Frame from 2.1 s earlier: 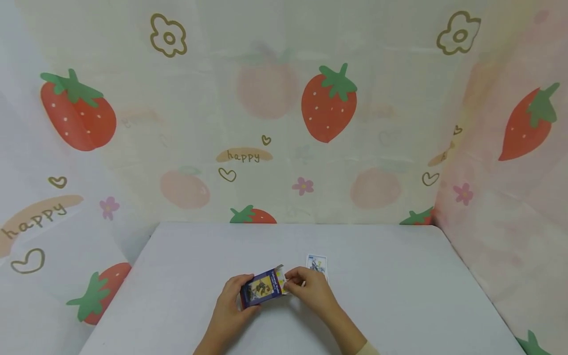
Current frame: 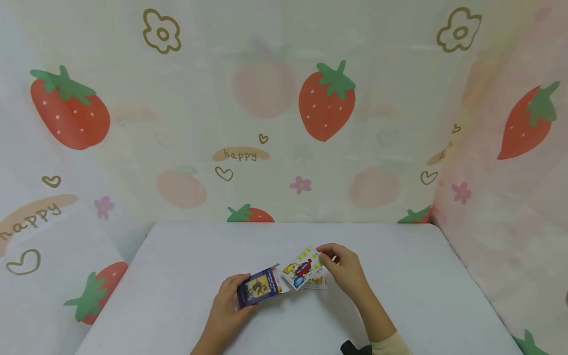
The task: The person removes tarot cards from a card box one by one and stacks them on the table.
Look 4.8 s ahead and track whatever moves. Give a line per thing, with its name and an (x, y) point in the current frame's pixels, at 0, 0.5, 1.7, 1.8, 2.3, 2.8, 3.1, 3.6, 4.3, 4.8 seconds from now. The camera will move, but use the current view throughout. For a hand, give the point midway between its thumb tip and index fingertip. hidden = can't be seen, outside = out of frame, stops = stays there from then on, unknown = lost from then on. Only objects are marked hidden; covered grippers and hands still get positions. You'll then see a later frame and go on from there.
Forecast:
tarot card with red-robed figure and yellow coins: (302, 268) (315, 264) (313, 265) stops
right hand: (313, 248) (323, 243) (312, 242) (311, 242) (310, 243) (311, 245) (310, 245) (310, 244) (305, 242) (296, 251)

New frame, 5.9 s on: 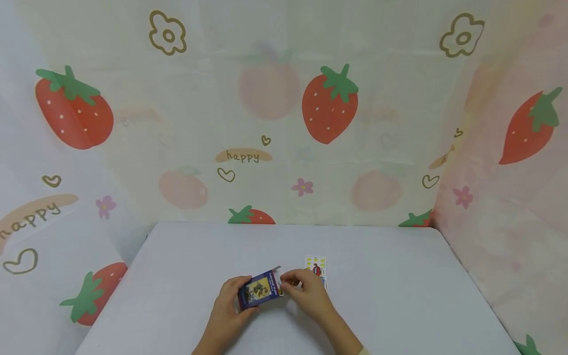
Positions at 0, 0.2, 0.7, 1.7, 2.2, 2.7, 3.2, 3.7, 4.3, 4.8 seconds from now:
tarot card with blue figure and column of coins: hidden hidden (280, 281) (281, 282) (284, 282) (287, 279) (289, 277) (295, 274) (303, 271) (309, 268)
right hand: (278, 275) (278, 276) (278, 278) (283, 274) (288, 270) (295, 265) (300, 260) (306, 256) (314, 251) (318, 246)

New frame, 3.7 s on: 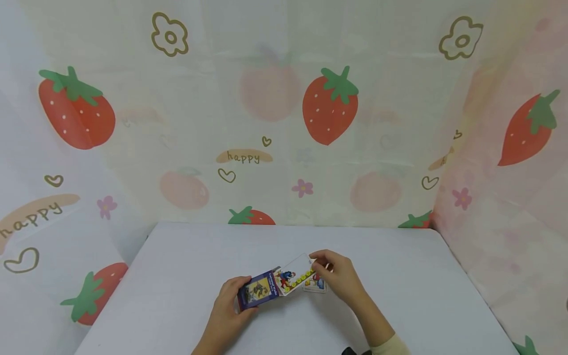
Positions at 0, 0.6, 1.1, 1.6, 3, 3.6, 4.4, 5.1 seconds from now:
tarot card with blue figure and column of coins: (295, 274) (303, 271) (309, 268) (314, 265) (314, 268) stops
right hand: (306, 256) (314, 251) (318, 247) (321, 243) (313, 242) (312, 244) (311, 248) (311, 249)

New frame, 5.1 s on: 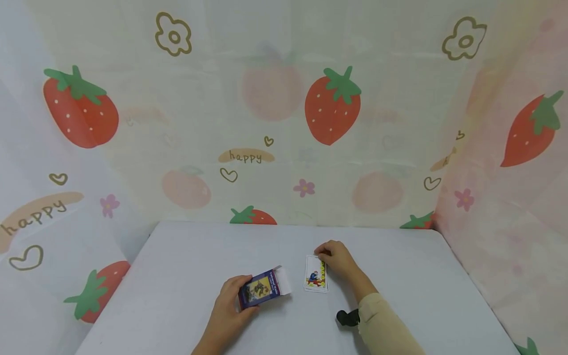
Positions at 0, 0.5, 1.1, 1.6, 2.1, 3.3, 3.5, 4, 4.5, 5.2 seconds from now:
right hand: (312, 249) (314, 247) (311, 248) (301, 257) (294, 264) (281, 276) (280, 277) (278, 278) (279, 278) (285, 274)

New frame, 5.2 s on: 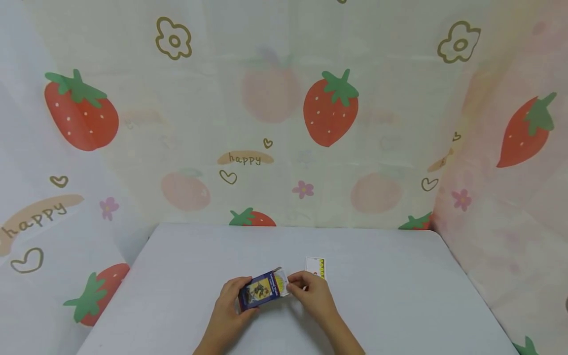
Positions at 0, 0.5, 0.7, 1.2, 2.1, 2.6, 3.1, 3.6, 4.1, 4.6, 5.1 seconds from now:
tarot card with yellow rainbow: (281, 283) (284, 281) (286, 280) (289, 277) (302, 272) (308, 269) (316, 269) stops
right hand: (284, 275) (291, 270) (294, 268) (301, 263) (315, 256) (320, 249) (322, 247) (317, 243) (313, 244) stops

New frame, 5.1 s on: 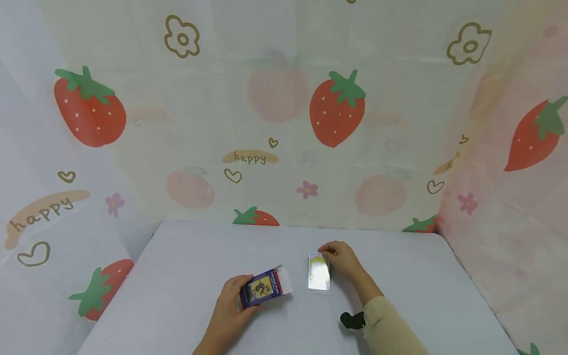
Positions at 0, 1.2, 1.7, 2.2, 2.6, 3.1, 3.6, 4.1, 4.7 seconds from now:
right hand: (315, 248) (315, 250) (314, 249) (316, 248) (316, 250) (310, 257) (304, 263) (300, 268) (287, 279)

